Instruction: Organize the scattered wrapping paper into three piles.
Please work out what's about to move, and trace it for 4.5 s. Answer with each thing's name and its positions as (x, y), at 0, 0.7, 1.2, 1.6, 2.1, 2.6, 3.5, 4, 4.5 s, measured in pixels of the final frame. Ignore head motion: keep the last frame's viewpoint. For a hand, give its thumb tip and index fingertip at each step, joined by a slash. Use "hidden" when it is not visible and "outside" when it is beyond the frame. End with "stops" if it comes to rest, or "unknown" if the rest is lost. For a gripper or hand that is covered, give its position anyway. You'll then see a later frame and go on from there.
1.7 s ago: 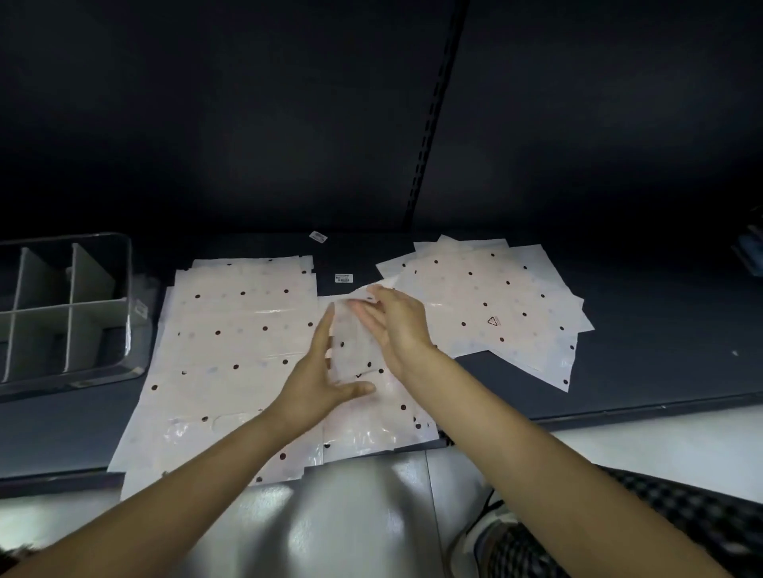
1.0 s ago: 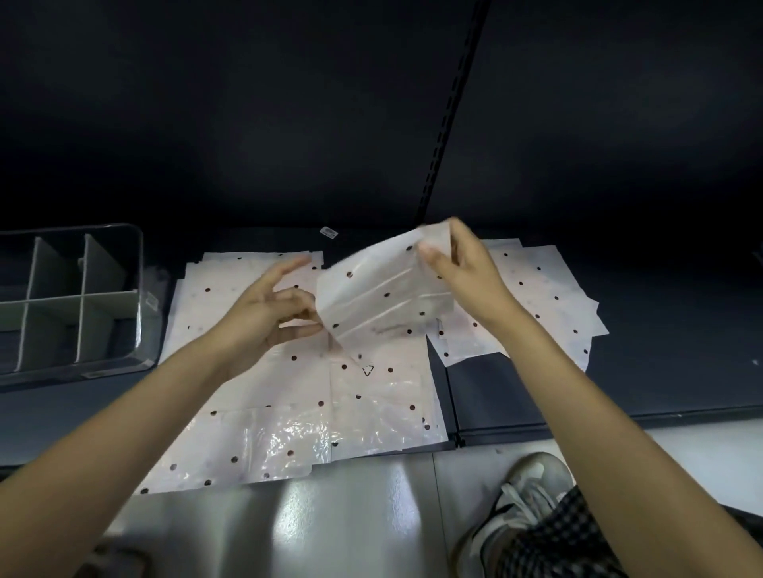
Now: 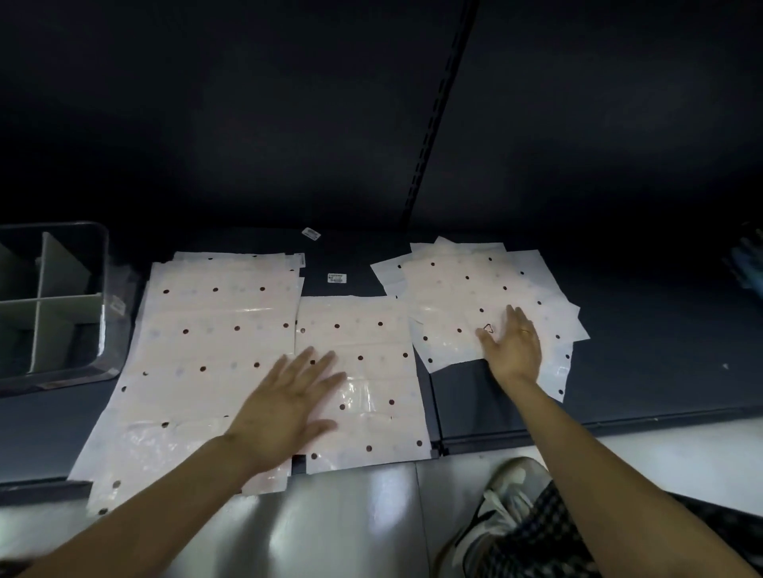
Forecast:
large pink polka-dot bag: (479, 305) (486, 299) (330, 277) (218, 313) (213, 383) stops
small pink polka-dot bag: hidden hidden hidden (504, 320) (504, 320) (490, 324) (378, 343) (388, 365) (376, 387)
left hand: (341, 416)/(345, 362) (386, 435)/(399, 387) (297, 278)/(290, 255) (163, 333)/(146, 282) (177, 394)/(142, 344) (258, 403)/(257, 370) (335, 338)/(313, 316) (354, 353)/(344, 327) (330, 391)/(336, 378)
right hand: (483, 329)/(510, 310) (521, 280)/(512, 279) (411, 207)/(389, 235) (430, 293)/(423, 283) (516, 346)/(514, 352) (485, 334)/(483, 336) (419, 319)/(391, 329) (418, 359)/(412, 332) (495, 357)/(494, 344)

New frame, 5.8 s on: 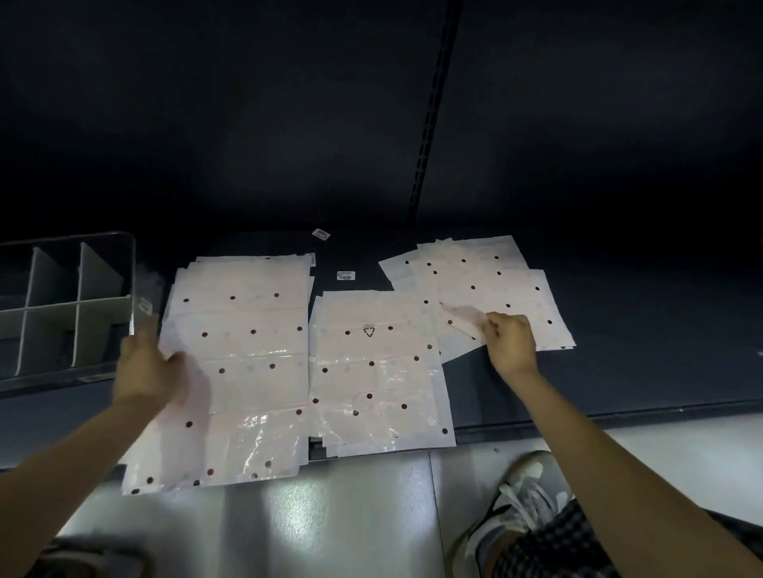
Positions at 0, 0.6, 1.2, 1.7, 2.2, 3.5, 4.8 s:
small pink polka-dot bag: (507, 310) (384, 288) (361, 367) (359, 387) stops
large pink polka-dot bag: hidden (488, 291) (488, 291) (475, 287) (379, 328) (227, 367) (221, 362)
small pink polka-dot bag: hidden hidden hidden hidden (477, 294) (470, 299) (312, 338)
left hand: (175, 354)/(156, 314) (379, 347)/(351, 293) (339, 351)/(346, 336) (328, 353)/(311, 318) (359, 295)/(362, 310) (161, 342)/(154, 320) (324, 334)/(332, 328)
right hand: (486, 321)/(484, 342) (405, 269)/(404, 296) (464, 331)/(473, 307) (506, 294)/(507, 321) (383, 299)/(400, 325) (491, 332)/(493, 327) (373, 273)/(376, 282)

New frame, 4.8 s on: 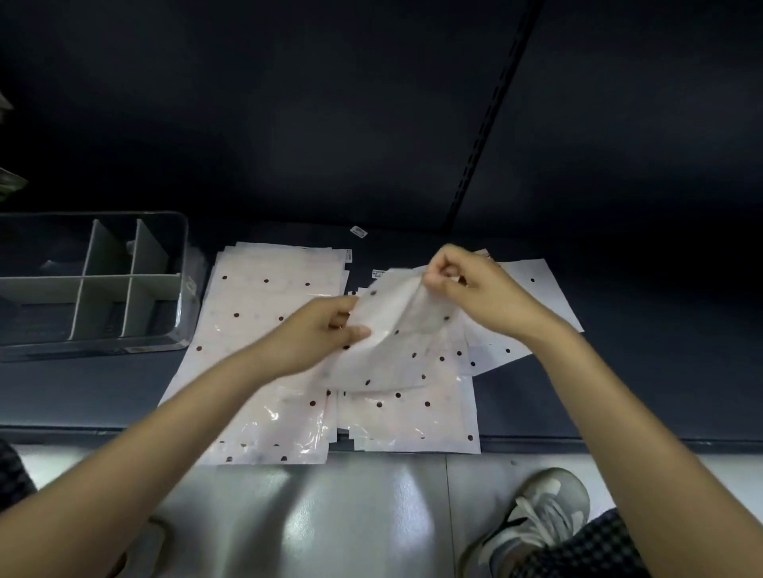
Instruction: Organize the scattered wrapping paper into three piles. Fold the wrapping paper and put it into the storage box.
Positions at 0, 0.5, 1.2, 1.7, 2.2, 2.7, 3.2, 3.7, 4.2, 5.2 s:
large pink polka-dot bag: (265, 346) (265, 346) (265, 346) (265, 346) (265, 346) (265, 346) (265, 346) (265, 346) (265, 346) (254, 364)
small pink polka-dot bag: (387, 334) (414, 361) (443, 399) (443, 399) (443, 399) hidden hidden hidden hidden hidden
small pink polka-dot bag: (531, 304) (531, 304) (497, 291) (422, 346) (356, 374) (395, 365) (401, 368) (401, 368) hidden hidden
small pink polka-dot bag: hidden (483, 302) (483, 302) (483, 302) (483, 302) (483, 302) (479, 302) (480, 295) (398, 377) (424, 353)
left hand: (370, 331)/(381, 325) (397, 389)/(401, 351) (406, 399)/(403, 350) (443, 335)/(429, 295) (372, 318)/(368, 310) (388, 424)/(403, 378) (385, 425)/(400, 382) (309, 409)/(310, 370) (264, 453)/(270, 394) (199, 428)/(205, 433)
right hand: (424, 276)/(427, 285) (442, 312)/(443, 316) (508, 297)/(509, 316) (425, 281)/(419, 287) (392, 322)/(423, 334) (464, 328)/(476, 320) (496, 335)/(497, 330) (525, 292)/(517, 306) (392, 392)/(401, 397) (313, 396)/(339, 349)

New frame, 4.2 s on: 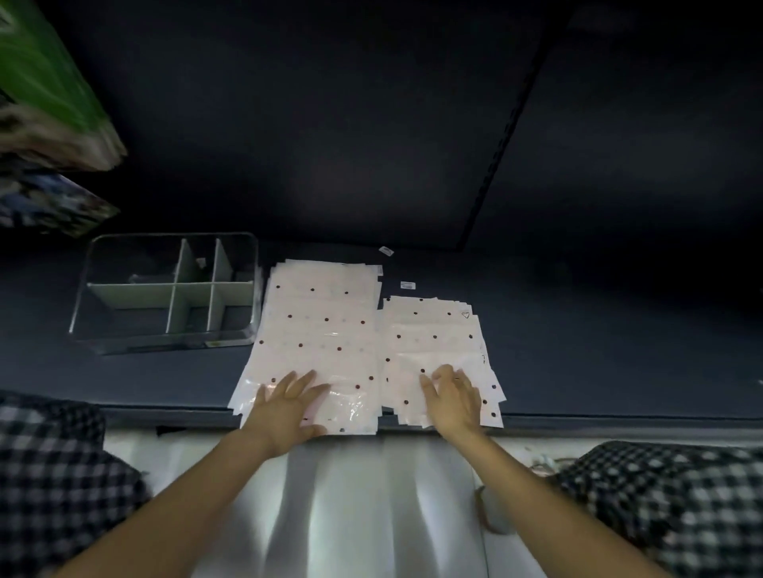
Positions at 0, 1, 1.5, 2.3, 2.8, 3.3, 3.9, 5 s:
large pink polka-dot bag: (317, 348) (313, 354) (306, 364) (312, 387) (334, 371) (327, 357) (322, 355) (322, 362)
small pink polka-dot bag: (435, 358) (447, 347) stops
left hand: (325, 425)/(326, 379) (273, 403)/(278, 408) (279, 351)/(275, 355) (280, 373)/(281, 380) (288, 378)/(282, 362) (310, 389)/(305, 353) (310, 425)/(309, 375) (291, 394)/(288, 373)
right hand: (427, 375)/(433, 381) (364, 377)/(380, 342) (337, 385)/(357, 393) (324, 402)/(340, 412) (350, 346)/(355, 343) (349, 318)/(351, 323) (345, 311)/(346, 299) (375, 402)/(357, 371)

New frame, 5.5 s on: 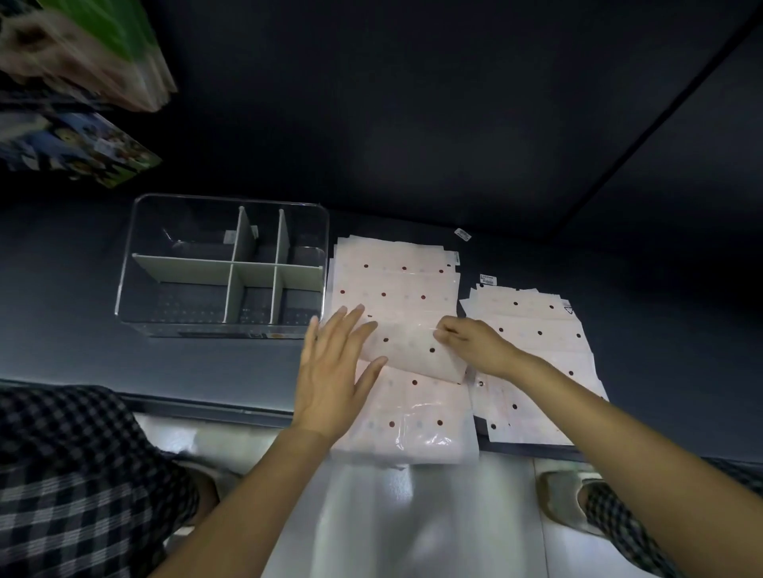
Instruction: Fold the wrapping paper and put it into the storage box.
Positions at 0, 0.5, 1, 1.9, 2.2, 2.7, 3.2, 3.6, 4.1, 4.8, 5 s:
large pink polka-dot bag: (405, 350) (396, 348) (389, 345) (394, 368) (394, 372) (376, 363) (380, 365) (372, 365) (378, 381) (367, 297) (324, 265)
left hand: (384, 351)/(372, 323) (393, 390)/(391, 340) (387, 393)/(395, 346) (373, 388)/(387, 375) (366, 397)/(380, 388) (360, 386)/(351, 383) (388, 439)/(383, 377) (388, 448)/(390, 385) (379, 414)/(369, 376) (336, 312)/(338, 315) (288, 282)/(287, 277)
right hand: (436, 330)/(444, 347) (432, 330)/(440, 337) (395, 359)/(419, 326) (398, 413)/(398, 399) (418, 403)/(397, 391) (391, 358)/(413, 377) (396, 345)/(404, 369) (380, 328)/(364, 332) (396, 402)/(396, 386) (403, 272)/(394, 270) (359, 241)/(356, 247)

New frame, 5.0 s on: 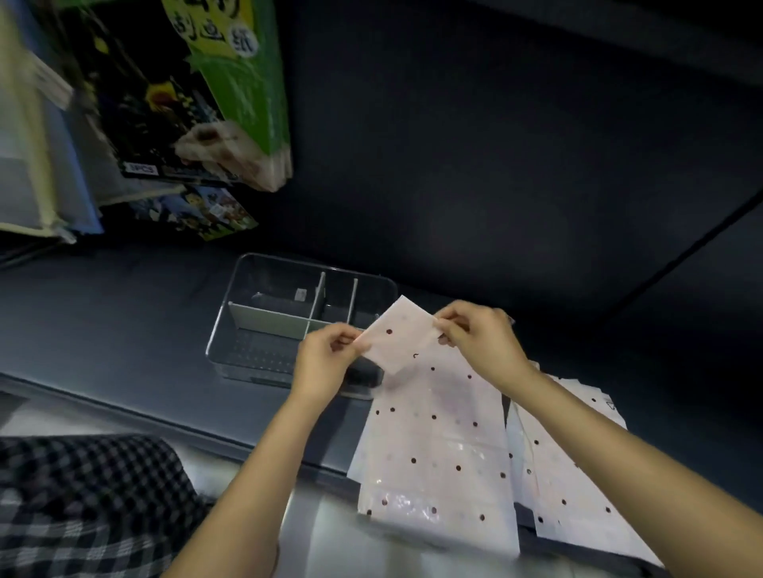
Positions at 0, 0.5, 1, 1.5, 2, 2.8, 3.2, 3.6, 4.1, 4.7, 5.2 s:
large pink polka-dot bag: (439, 447) (439, 447) (439, 447) (439, 447) (439, 447) (439, 475) (446, 518) (455, 463) (443, 463) (449, 436) (440, 428)
large pink polka-dot bag: (398, 335) (277, 271) (242, 283) (263, 290) stops
left hand: (366, 346)/(370, 342) (304, 364)/(302, 367) (305, 366)/(302, 373) (309, 364)/(307, 367) (402, 510)/(401, 473) (402, 523)/(389, 533) (442, 544)/(444, 536) (420, 431)/(436, 428) (423, 507)/(428, 488) (415, 441)/(405, 415) (456, 457)/(448, 403)
right hand: (437, 319)/(433, 324) (294, 269)/(300, 269) (232, 286)/(232, 296) (288, 306)/(280, 302) (453, 529)/(449, 478) (484, 490)/(485, 506) (489, 497)/(495, 516) (541, 454)/(531, 446) (489, 539)/(485, 514) (515, 429)/(516, 442) (506, 414)/(500, 418)

